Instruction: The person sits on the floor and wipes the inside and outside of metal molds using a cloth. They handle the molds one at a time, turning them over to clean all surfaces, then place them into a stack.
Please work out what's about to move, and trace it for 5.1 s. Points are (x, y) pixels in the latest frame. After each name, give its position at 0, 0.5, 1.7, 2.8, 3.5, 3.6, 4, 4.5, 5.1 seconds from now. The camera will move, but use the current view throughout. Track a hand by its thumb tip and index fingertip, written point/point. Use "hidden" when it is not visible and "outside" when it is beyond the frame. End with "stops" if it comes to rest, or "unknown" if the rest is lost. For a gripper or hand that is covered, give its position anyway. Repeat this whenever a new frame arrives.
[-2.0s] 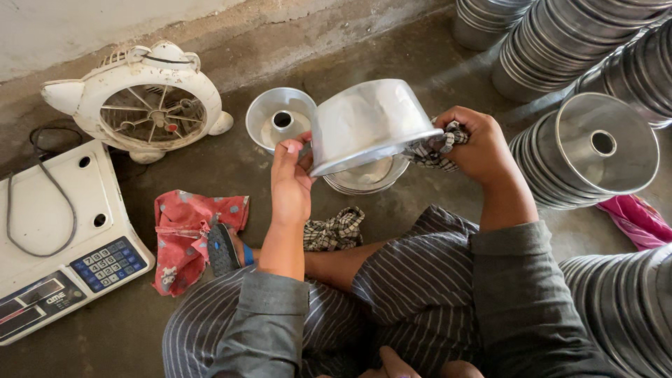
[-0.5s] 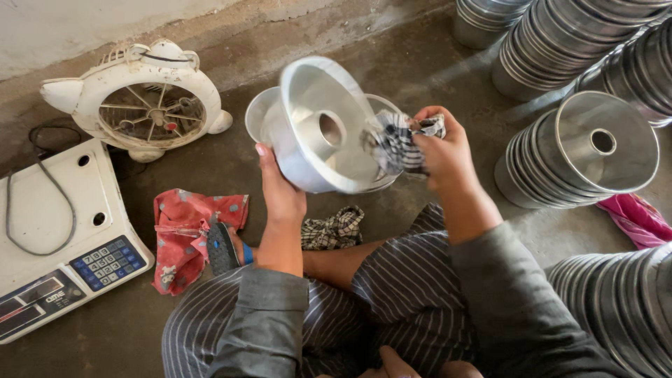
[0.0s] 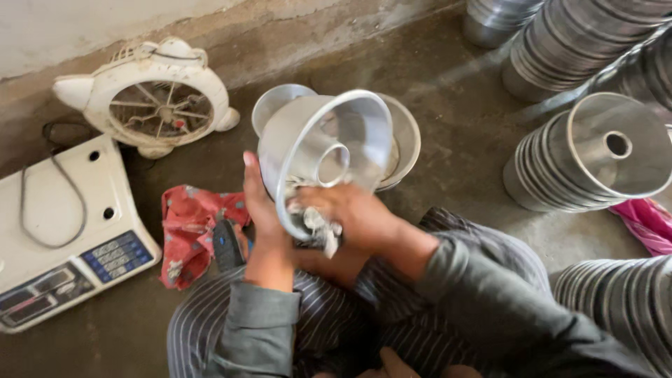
aluminum tube cake mold: (326, 160) (346, 161) (322, 168) (311, 131) (321, 144) (329, 140) (338, 143) (364, 181) (385, 96)
black and white checkered cloth: (315, 220) (321, 237) (351, 128) (447, 102) (345, 186) (320, 178) (430, 112) (355, 114) (438, 115)
left hand: (247, 158)/(290, 148) (273, 163)/(310, 150) (267, 168)/(297, 149) (240, 147)/(266, 125) (266, 149)/(283, 150) (282, 159)/(293, 152) (252, 159)/(284, 140) (341, 188)/(339, 203) (265, 145)/(290, 139)
right hand: (314, 239)/(293, 199) (322, 242)/(319, 221) (336, 191)/(337, 152) (416, 132)/(416, 113) (337, 220)/(333, 178) (330, 239)/(315, 192) (427, 121)/(407, 118) (364, 134)/(361, 116) (430, 147)/(477, 85)

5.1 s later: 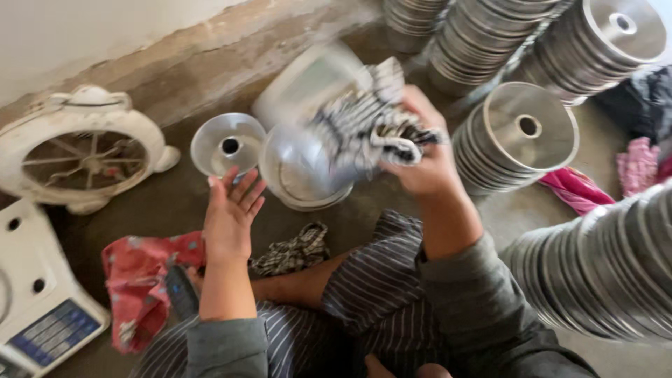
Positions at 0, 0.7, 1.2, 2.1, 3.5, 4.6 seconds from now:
aluminum tube cake mold: (320, 113) (550, 121) (490, 129) stops
aluminum tube cake mold: (302, 173) (302, 173) (310, 158) (292, 175) (264, 183) (266, 197)
black and white checkered cloth: (373, 124) (490, 113) (382, 142) (353, 188) (331, 189) (350, 191)
left hand: (212, 178)/(238, 167) (234, 181)/(248, 175) (284, 180)/(270, 172) (263, 196)/(251, 194) (236, 193)/(225, 191) (227, 195)/(223, 191)
right hand: (372, 154)/(401, 92) (500, 121)/(519, 113) (378, 126)/(388, 125) (343, 170)/(353, 162) (322, 161)/(324, 154) (346, 184)/(342, 170)

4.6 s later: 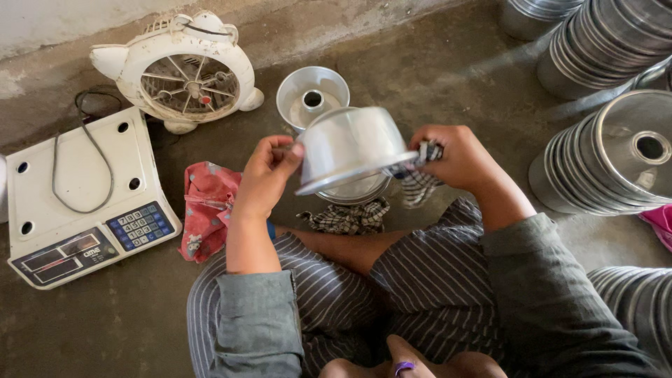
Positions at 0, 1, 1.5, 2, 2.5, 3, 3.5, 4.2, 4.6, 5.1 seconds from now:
aluminum tube cake mold: (354, 150) (333, 127) (326, 139) (330, 118) (334, 127) (331, 135) (327, 133) (317, 147) (344, 165) (346, 163)
black and white checkered cloth: (417, 173) (316, 158) (340, 146) (363, 134) (384, 124) (378, 129) (364, 125) (329, 176) (331, 164) (333, 149)
left hand: (299, 147)/(294, 142) (272, 139)/(302, 135) (291, 152)/(296, 144) (309, 147)/(297, 127) (283, 148)/(294, 132) (293, 153)/(306, 146) (294, 153)/(311, 141) (266, 148)/(292, 149) (324, 167)/(330, 170) (309, 173)/(319, 164)
right hand: (415, 165)/(414, 149) (293, 185)/(304, 137) (312, 229)/(297, 162) (322, 157)/(317, 144) (321, 171)/(317, 147) (325, 176)/(320, 147) (334, 168)/(323, 167) (329, 198)/(315, 161) (328, 169)/(325, 144) (340, 153)/(335, 136)

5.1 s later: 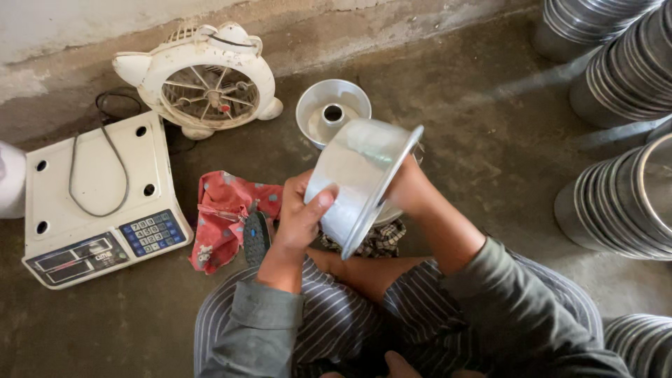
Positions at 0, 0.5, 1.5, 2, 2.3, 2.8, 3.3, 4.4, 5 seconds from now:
aluminum tube cake mold: (364, 184) (339, 158) (317, 143) (333, 142) (333, 141) (338, 152) (345, 163) (313, 122) (396, 106)
black and white checkered cloth: (351, 166) (355, 150) (332, 191) (427, 126) (357, 159) (391, 155) (382, 128) (422, 120) (465, 158)
left hand: (325, 190)/(335, 180) (275, 158)/(311, 138) (241, 164)/(278, 142) (246, 145)/(281, 128) (244, 152)/(281, 138) (269, 159)/(303, 161) (283, 169)/(300, 190) (312, 173)/(321, 151) (400, 199)/(409, 175)
right hand: (358, 172)/(354, 154) (373, 164)/(372, 128) (333, 224)/(321, 184) (457, 108)/(423, 111) (357, 201)/(358, 154) (403, 148)/(391, 134) (401, 136)/(398, 113) (406, 139)/(383, 135) (455, 129)/(460, 129)

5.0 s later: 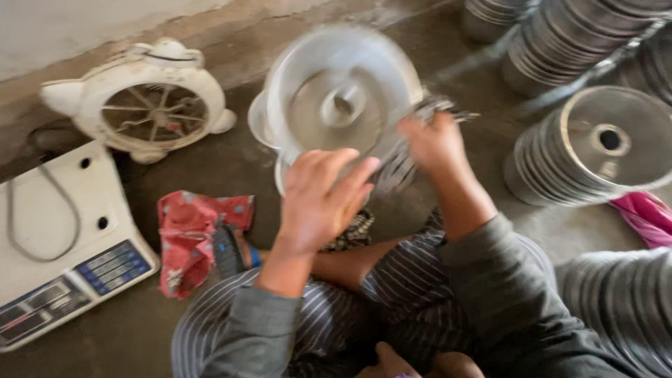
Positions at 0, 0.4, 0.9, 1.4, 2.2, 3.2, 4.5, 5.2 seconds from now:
aluminum tube cake mold: (342, 100) outside (610, 131) stops
aluminum tube cake mold: (333, 186) (333, 186) (329, 169) (327, 169) (329, 171) (331, 152) (340, 151) (340, 152)
black and white checkered cloth: (418, 142) (557, 123) (443, 124) (403, 183) (391, 191) (406, 175) (412, 163) (411, 165)
left hand: (362, 188)/(366, 163) (294, 165)/(273, 139) (293, 175)/(267, 158) (291, 178)/(277, 174) (292, 181)/(279, 176) (289, 167)/(273, 171) (276, 173)/(264, 176) (275, 172)/(262, 176)
right hand: (404, 115)/(409, 115) (607, 125)/(585, 121) (478, 99)/(457, 102) (404, 189)/(412, 176) (373, 170)/(384, 166) (389, 156)/(393, 136) (397, 158)/(409, 143) (396, 158)/(409, 143)

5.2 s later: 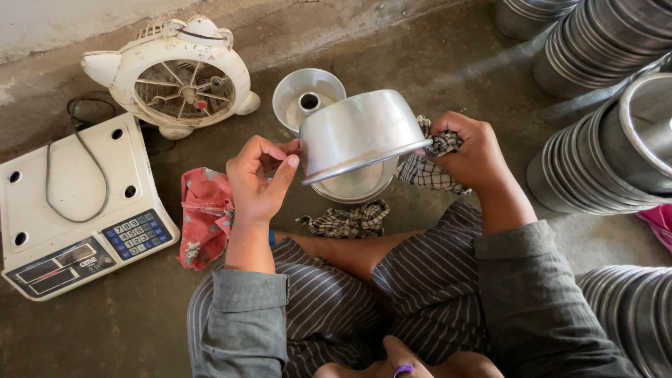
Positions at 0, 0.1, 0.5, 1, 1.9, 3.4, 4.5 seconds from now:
aluminum tube cake mold: (362, 136) (362, 136) (362, 137) (362, 137) (360, 142) (329, 153) (362, 130)
black and white checkered cloth: (430, 160) (431, 159) (430, 159) (430, 159) (431, 162) (328, 204) hidden
left hand: (294, 156)/(282, 159) (294, 156)/(282, 159) (293, 155)/(281, 158) (294, 155)/(281, 158) (295, 152)/(279, 148) (280, 154)/(300, 154) (310, 138)/(330, 130)
right hand: (416, 152)/(430, 137) (416, 151)/(430, 137) (415, 152)/(430, 138) (414, 153)/(429, 138) (418, 148)/(430, 135) (319, 241)/(305, 184) (333, 186)/(345, 151)

